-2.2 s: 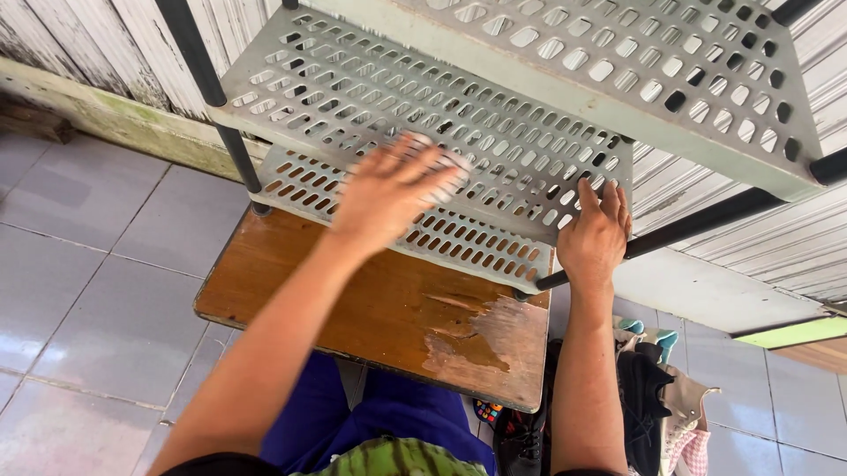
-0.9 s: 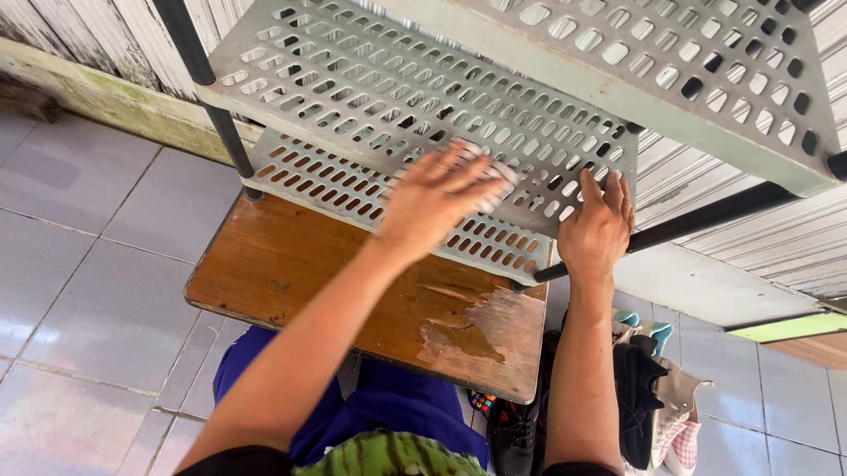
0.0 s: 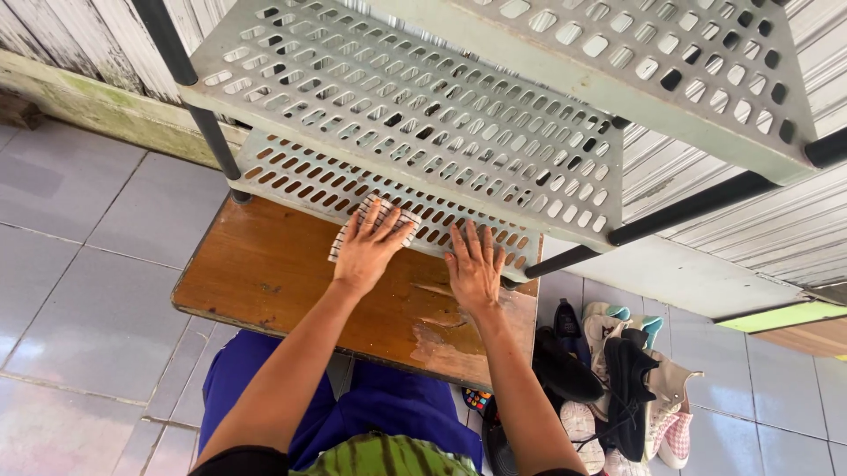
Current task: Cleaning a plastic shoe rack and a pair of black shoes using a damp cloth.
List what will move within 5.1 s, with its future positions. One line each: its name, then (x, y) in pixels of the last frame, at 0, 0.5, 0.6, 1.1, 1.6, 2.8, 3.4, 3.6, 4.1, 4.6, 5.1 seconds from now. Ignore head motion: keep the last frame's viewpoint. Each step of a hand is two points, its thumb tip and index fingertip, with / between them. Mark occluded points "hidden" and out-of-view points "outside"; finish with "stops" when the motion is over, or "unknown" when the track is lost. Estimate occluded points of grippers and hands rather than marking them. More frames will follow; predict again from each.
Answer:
white checkered cloth: (376, 227) (361, 222) (328, 209) (365, 219) (337, 202) (436, 186) (447, 256) (435, 242) (360, 194) hidden hidden
left hand: (398, 245)/(412, 226) (392, 223)/(400, 205) (359, 210)/(367, 191) (390, 225)/(401, 203) (383, 185)/(382, 170) (452, 213)/(457, 207) (461, 249)/(467, 246) (426, 215)/(427, 201) (296, 219)/(295, 184) (275, 236)/(290, 194) (274, 232)/(288, 190)
right hand: (448, 251)/(452, 225) (441, 252)/(443, 224) (441, 252)/(444, 225) (412, 236)/(414, 210) (394, 218)/(404, 207) (483, 231)/(502, 207) (500, 247)/(505, 243) (458, 231)/(476, 212) (349, 205)/(369, 178) (302, 162)/(317, 137) (469, 203)/(487, 195)

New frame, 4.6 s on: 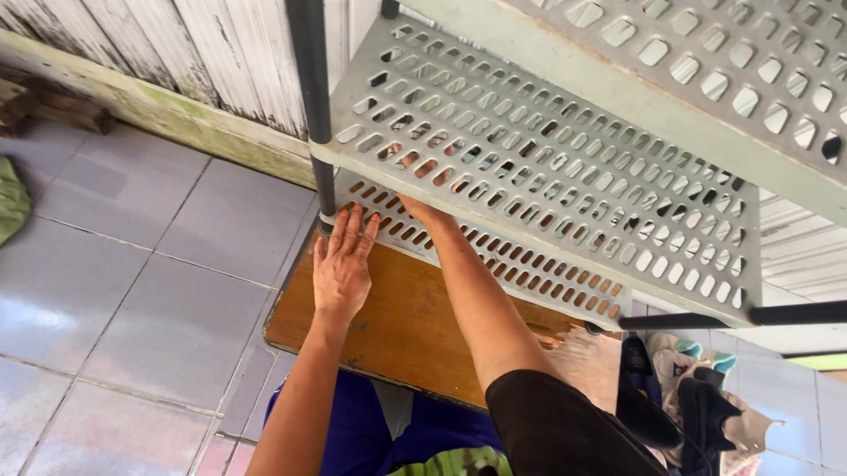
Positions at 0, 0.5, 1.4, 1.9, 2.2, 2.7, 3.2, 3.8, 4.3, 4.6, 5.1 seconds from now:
white checkered cloth: hidden hidden (548, 270) (494, 253) (401, 212) (489, 254) (365, 270) (343, 305) (473, 302) (508, 321) (581, 357)
left hand: (358, 260)/(376, 219) (358, 256)/(376, 216) (355, 246)/(376, 207) (334, 227)/(321, 197) (346, 210)/(333, 186) (344, 206)/(331, 201) (295, 278)/(299, 260) (291, 305)/(298, 276) (405, 312)/(402, 282) (425, 321)/(418, 290) (432, 325)/(427, 291)
right hand: (390, 186)/(406, 161) (555, 236)/(571, 226) (547, 304)/(532, 275) (479, 285)/(471, 258) (395, 255)/(379, 225) (490, 286)/(472, 263) (353, 320)/(355, 271) (322, 341)/(315, 297) (461, 312)/(461, 284) (500, 340)/(493, 322) (576, 374)/(572, 346)

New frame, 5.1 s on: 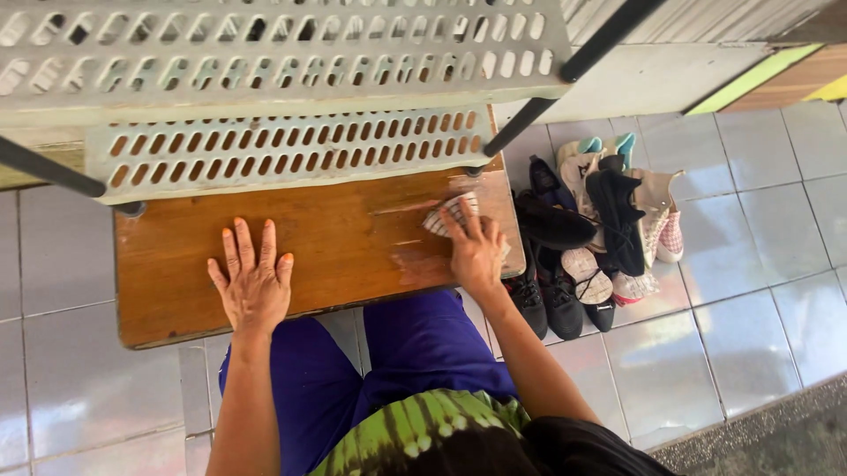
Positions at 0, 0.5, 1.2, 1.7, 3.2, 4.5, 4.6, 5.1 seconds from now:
white checkered cloth: (457, 219) (494, 241) (493, 201) (511, 192) (474, 197) (474, 205) stops
black lace-up shoe: (553, 223) (553, 223) (553, 223) (553, 223) (553, 223) (563, 213) (576, 209) (583, 198)
left hand: (288, 256)/(270, 224) (397, 241)/(379, 208) (430, 245)/(429, 218) (428, 239)/(423, 215) (451, 209)/(452, 182) (544, 231)/(540, 203) (551, 218)/(536, 188) (524, 189)/(513, 155)
right hand: (460, 238)/(443, 213) (500, 260)/(479, 244) (503, 217)/(484, 203) (520, 206)/(503, 197) (463, 227)/(468, 189) (586, 231)/(590, 229) (606, 232)/(609, 232) (648, 210)/(648, 214)

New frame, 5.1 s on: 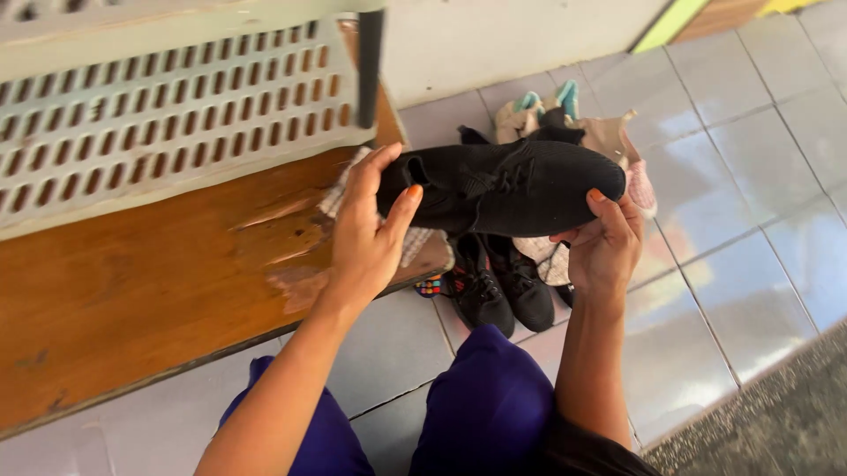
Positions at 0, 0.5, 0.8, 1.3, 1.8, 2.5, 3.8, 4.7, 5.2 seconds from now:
white checkered cloth: (364, 205) (364, 205) (364, 205) (364, 205) (364, 205) (364, 205) (130, 263) (153, 233) (134, 304)
black lace-up shoe: (503, 189) (143, 275) (45, 292) outside outside outside (130, 339) (13, 406) outside
left hand: (418, 189)/(398, 146) (182, 300)/(174, 267) (112, 313)/(105, 268) (88, 302)/(51, 330) (102, 289)/(90, 276) outside/(22, 257) (173, 333)/(168, 328) (125, 378)/(127, 378) (91, 412)/(87, 411)
right hand: (592, 191)/(593, 196) (280, 178)/(281, 178) (193, 171)/(196, 156) (177, 232)/(191, 161) (160, 225)/(155, 174) (247, 203)/(222, 169) (187, 268)/(110, 293) (186, 236)/(139, 251) (208, 295)/(115, 316)

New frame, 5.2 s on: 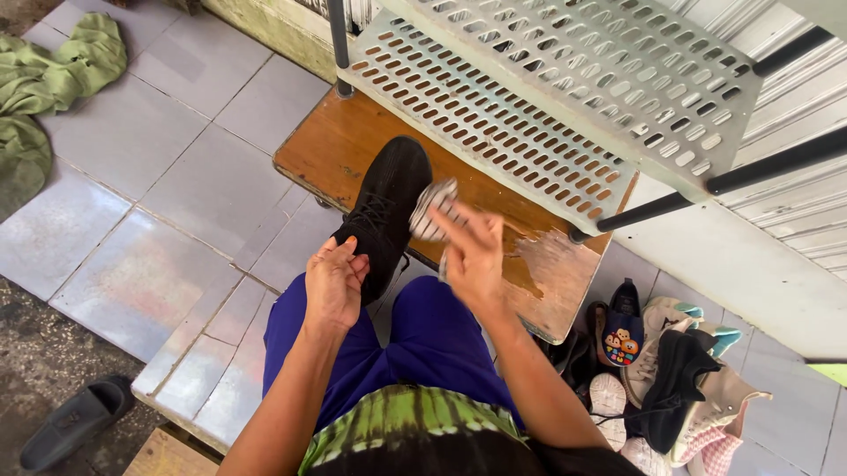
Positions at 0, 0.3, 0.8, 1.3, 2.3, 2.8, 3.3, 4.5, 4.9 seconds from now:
white checkered cloth: (435, 213) (406, 245) (423, 210) (445, 179) (407, 212) (463, 176) (485, 202) (413, 139) (433, 202)
black lace-up shoe: (384, 212) (385, 206) (388, 207) (395, 214) (360, 227) (374, 229) (381, 217) (395, 208) (378, 190)
left hand: (354, 241)/(353, 239) (347, 235)/(354, 237) (352, 239)/(362, 242) (374, 236)/(361, 272) (374, 254)/(375, 268) (365, 255)/(368, 269) (341, 239)/(351, 238) (390, 165)/(396, 144) (351, 143)/(362, 122)
right hand: (458, 238)/(431, 212) (428, 269)/(397, 247) (444, 239)/(416, 210) (459, 208)/(435, 178) (421, 245)/(409, 203) (476, 195)/(448, 179) (493, 209)/(488, 174) (426, 180)/(421, 155) (447, 225)/(428, 210)

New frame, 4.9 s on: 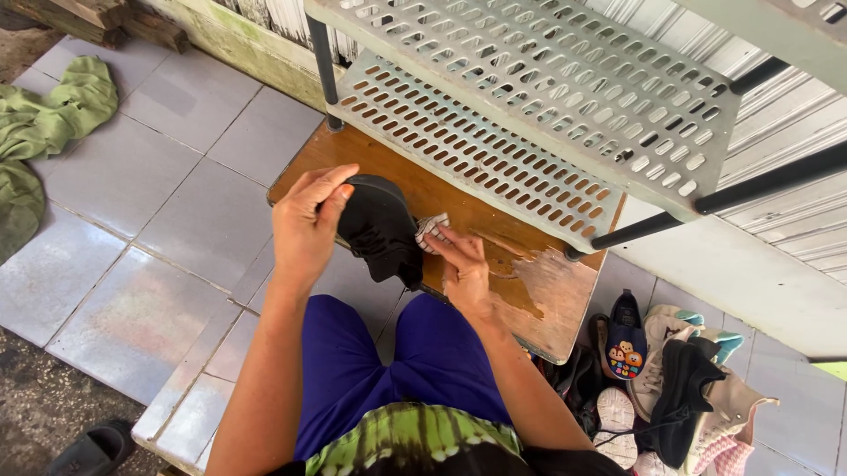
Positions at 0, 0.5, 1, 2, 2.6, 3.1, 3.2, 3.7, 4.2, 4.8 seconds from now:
white checkered cloth: (433, 233) (402, 203) (457, 219) (407, 205) (451, 218) (453, 229) (437, 239) (449, 236) (444, 238) (420, 217)
black lace-up shoe: (377, 227) (383, 241) (397, 248) (383, 247) (393, 248) (380, 248) (375, 243) (376, 245) (382, 240) (379, 239)
left hand: (348, 183)/(358, 162) (359, 214)/(360, 194) (349, 223)/(350, 204) (352, 223)/(351, 204) (343, 228)/(341, 210) (333, 230)/(328, 213) (332, 229)/(327, 214) (330, 229)/(323, 214) (345, 223)/(339, 207) (362, 230)/(353, 210)
right hand: (447, 251)/(428, 237) (419, 233)/(398, 208) (478, 238)/(445, 221) (425, 240)/(395, 230) (475, 248)/(442, 229) (472, 253)/(440, 247) (451, 263)/(417, 262) (461, 256)/(429, 258) (460, 269)/(427, 262) (439, 256)/(403, 241)

